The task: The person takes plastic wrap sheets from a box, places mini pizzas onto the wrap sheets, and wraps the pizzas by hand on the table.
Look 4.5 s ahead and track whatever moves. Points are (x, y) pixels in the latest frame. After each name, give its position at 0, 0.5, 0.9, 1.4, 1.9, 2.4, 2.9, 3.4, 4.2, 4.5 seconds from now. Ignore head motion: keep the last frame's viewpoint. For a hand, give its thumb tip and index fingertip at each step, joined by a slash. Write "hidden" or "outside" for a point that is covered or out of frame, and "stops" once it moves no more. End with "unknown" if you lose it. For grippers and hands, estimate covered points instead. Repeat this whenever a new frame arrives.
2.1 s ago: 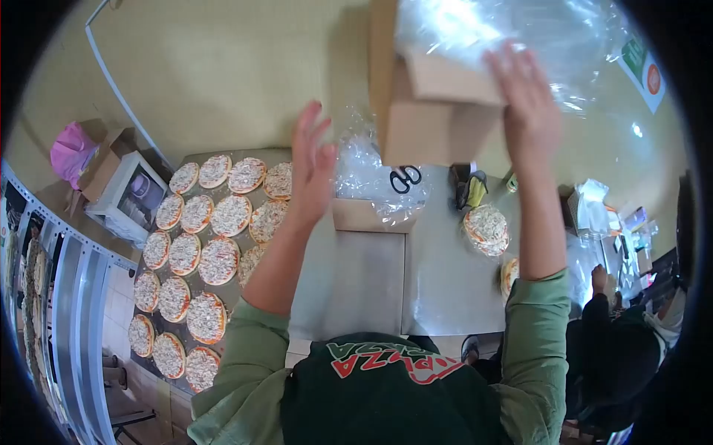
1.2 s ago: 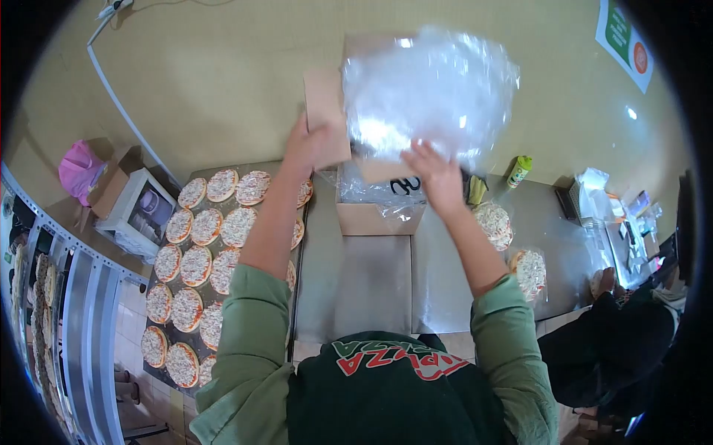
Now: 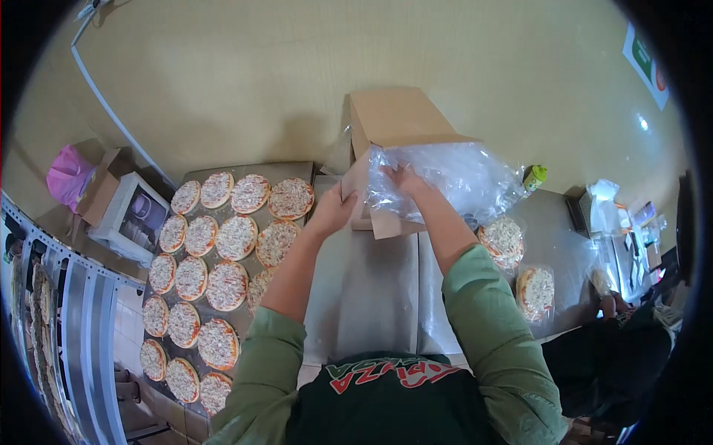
cardboard box of plastic sheets: (412, 167) (410, 200) stops
clear plastic wrap sheet: hidden hidden (378, 196) (339, 233) (334, 284) (388, 296) (398, 314) (404, 322) (411, 324) (413, 318)
left hand: (356, 195)/(353, 182) (369, 228)/(347, 224) (390, 184)/(387, 184) (334, 248)/(344, 244) (337, 311)/(347, 296) (383, 312)/(368, 303) (368, 311)/(375, 321) (356, 305)/(357, 314) (405, 338)/(402, 300) (396, 328)/(382, 295)
right hand: (381, 170)/(388, 161) (400, 263)/(393, 251) (437, 269)/(434, 262) (391, 187)/(395, 167) (407, 325)/(404, 318) (423, 307)/(421, 291) (428, 312)/(429, 311) (473, 302)/(470, 302) (467, 305)/(468, 295) (465, 304)/(469, 286)

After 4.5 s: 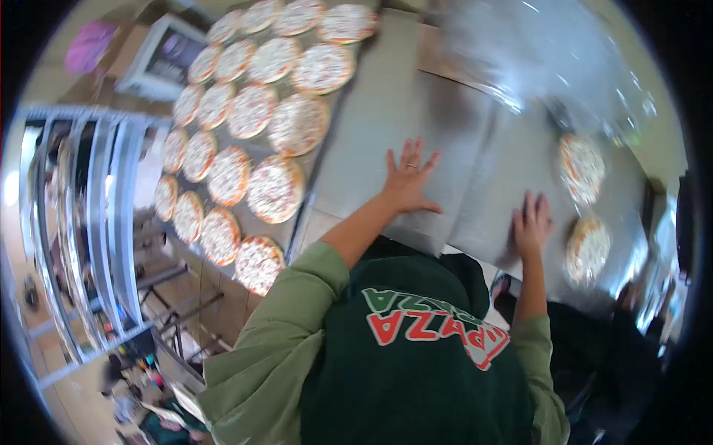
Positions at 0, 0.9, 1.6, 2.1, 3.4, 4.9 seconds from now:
clear plastic wrap sheet: (462, 200) (462, 200) (462, 200) (449, 201) (469, 206) (599, 252)
mini cheese pizza: (275, 189) (264, 184) (476, 206) (600, 250) stops
left hand: (435, 201)/(431, 153) (220, 203)/(249, 176) (436, 150)/(473, 184) (397, 152)/(392, 136) (488, 194)/(497, 159) (523, 49)/(510, 37)
right hand: (520, 213)/(532, 194) (512, 219)/(519, 206) (523, 239)/(534, 227) (378, 215)/(384, 210) (462, 232)/(470, 213) (591, 193)/(598, 176)

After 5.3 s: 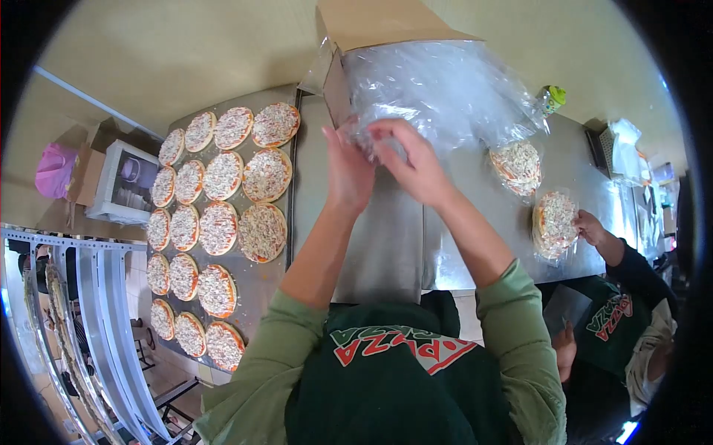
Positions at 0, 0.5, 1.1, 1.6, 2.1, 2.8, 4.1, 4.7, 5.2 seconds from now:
clear plastic wrap sheet: (370, 131) (320, 199) (363, 224) (399, 242) (386, 229) (396, 264) (421, 251) stops
mini cheese pizza: (262, 233) (262, 233) (262, 233) (262, 233) (262, 233) (262, 233) (262, 233) (265, 228) (346, 238)
left hand: (356, 130)/(360, 119) (262, 219)/(278, 209) (322, 234)/(301, 230) (375, 271)/(374, 261) (364, 235)/(346, 220) (377, 240)/(384, 260) (381, 279)/(374, 235) (218, 263)/(245, 245) (293, 232)/(326, 216)
right hand: (382, 149)/(377, 127) (381, 108)/(380, 87) (386, 229)/(373, 228) (406, 231)/(402, 218) (399, 253)/(391, 244) (438, 250)/(439, 258) (467, 248)/(475, 219) (467, 249)/(473, 227) (483, 255)/(491, 236)

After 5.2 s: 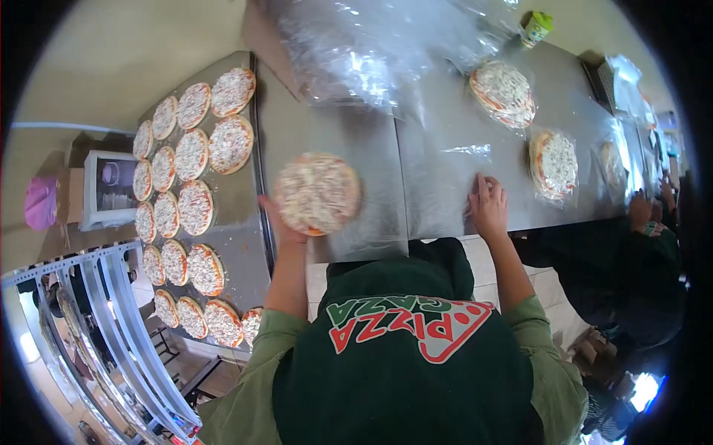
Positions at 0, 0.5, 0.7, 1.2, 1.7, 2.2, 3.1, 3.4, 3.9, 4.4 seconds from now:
clear plastic wrap sheet: (412, 195) (412, 195) (405, 200) (415, 201) (421, 202) (418, 201) (553, 168) stops
mini cheese pizza: (317, 194) (416, 197) (420, 196) (420, 196) (420, 196) (420, 196) (554, 165) stops
clear plastic wrap sheet: hidden hidden hidden hidden hidden hidden hidden (357, 88) (249, 127) (280, 167)
left hand: (257, 198)/(292, 174) (372, 179)/(386, 188) (337, 188)/(326, 180) (389, 196)/(379, 178) (424, 237)/(419, 178) (416, 205)/(422, 176) (369, 120)/(327, 114) (344, 58)/(347, 62) (191, 155)/(214, 142) (181, 229)/(195, 202)
right hand: (474, 197)/(481, 175) (449, 209)/(450, 190) (358, 258)/(359, 244) (438, 228)/(438, 229) (473, 195)/(476, 188) (406, 245)/(404, 228) (575, 161)/(568, 155) (541, 125)/(545, 110) (310, 37)/(332, 22) (331, 34)/(318, 45)

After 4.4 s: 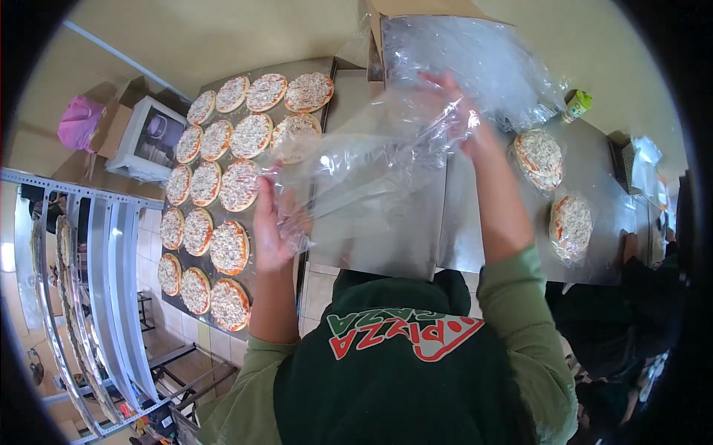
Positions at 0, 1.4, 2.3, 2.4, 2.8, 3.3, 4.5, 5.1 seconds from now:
clear plastic wrap sheet: (373, 161) (315, 222) (400, 185) (408, 197) (422, 215) (441, 234) stops
left hand: (255, 185)/(278, 166) (244, 238)/(258, 221) (378, 193)/(382, 194) (379, 186)/(387, 191) (412, 199)/(417, 219) (411, 199)/(418, 222) (389, 230)/(373, 195) (211, 216)/(232, 194)
right hand: (445, 74)/(421, 77) (400, 87)/(379, 63) (428, 218)/(426, 202) (447, 220)/(446, 205) (457, 214)/(455, 217) (486, 211)/(480, 217) (479, 257)/(475, 218) (480, 237)/(479, 214)

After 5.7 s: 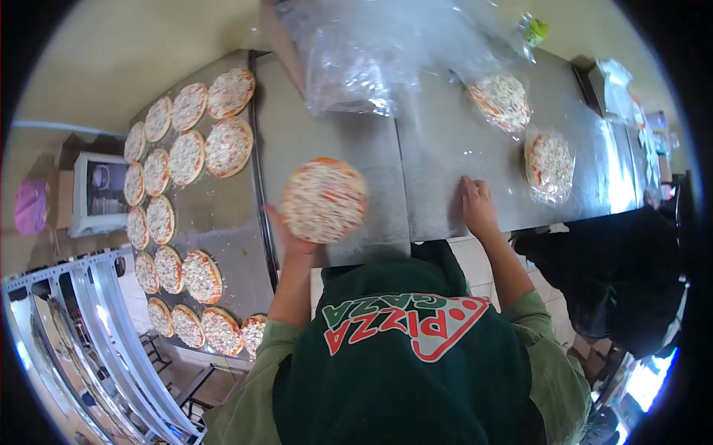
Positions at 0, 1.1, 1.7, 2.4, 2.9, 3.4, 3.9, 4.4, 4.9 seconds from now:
clear plastic wrap sheet: (407, 195) (403, 197) (421, 206) (417, 204) (416, 205) (434, 195) (556, 168) stops
mini cheese pizza: (324, 200) (420, 198) (420, 198) (420, 198) (420, 198) (437, 190) (556, 165) stops
clear plastic wrap sheet: hidden hidden hidden hidden hidden hidden hidden (346, 69) (272, 100)
left hand: (263, 207)/(302, 182) (356, 176)/(351, 174) (427, 227)/(425, 177) (417, 164)/(410, 163) (419, 202)/(424, 172) (399, 178)/(393, 175) (411, 119)/(360, 102) (345, 64)/(344, 63) (216, 135)/(232, 134)
right hand: (465, 198)/(467, 179) (406, 234)/(407, 231) (488, 214)/(502, 202) (426, 244)/(426, 235) (431, 215)/(437, 210) (464, 183)/(450, 168) (585, 149)/(589, 143) (356, 131)/(346, 113) (328, 58)/(320, 26)

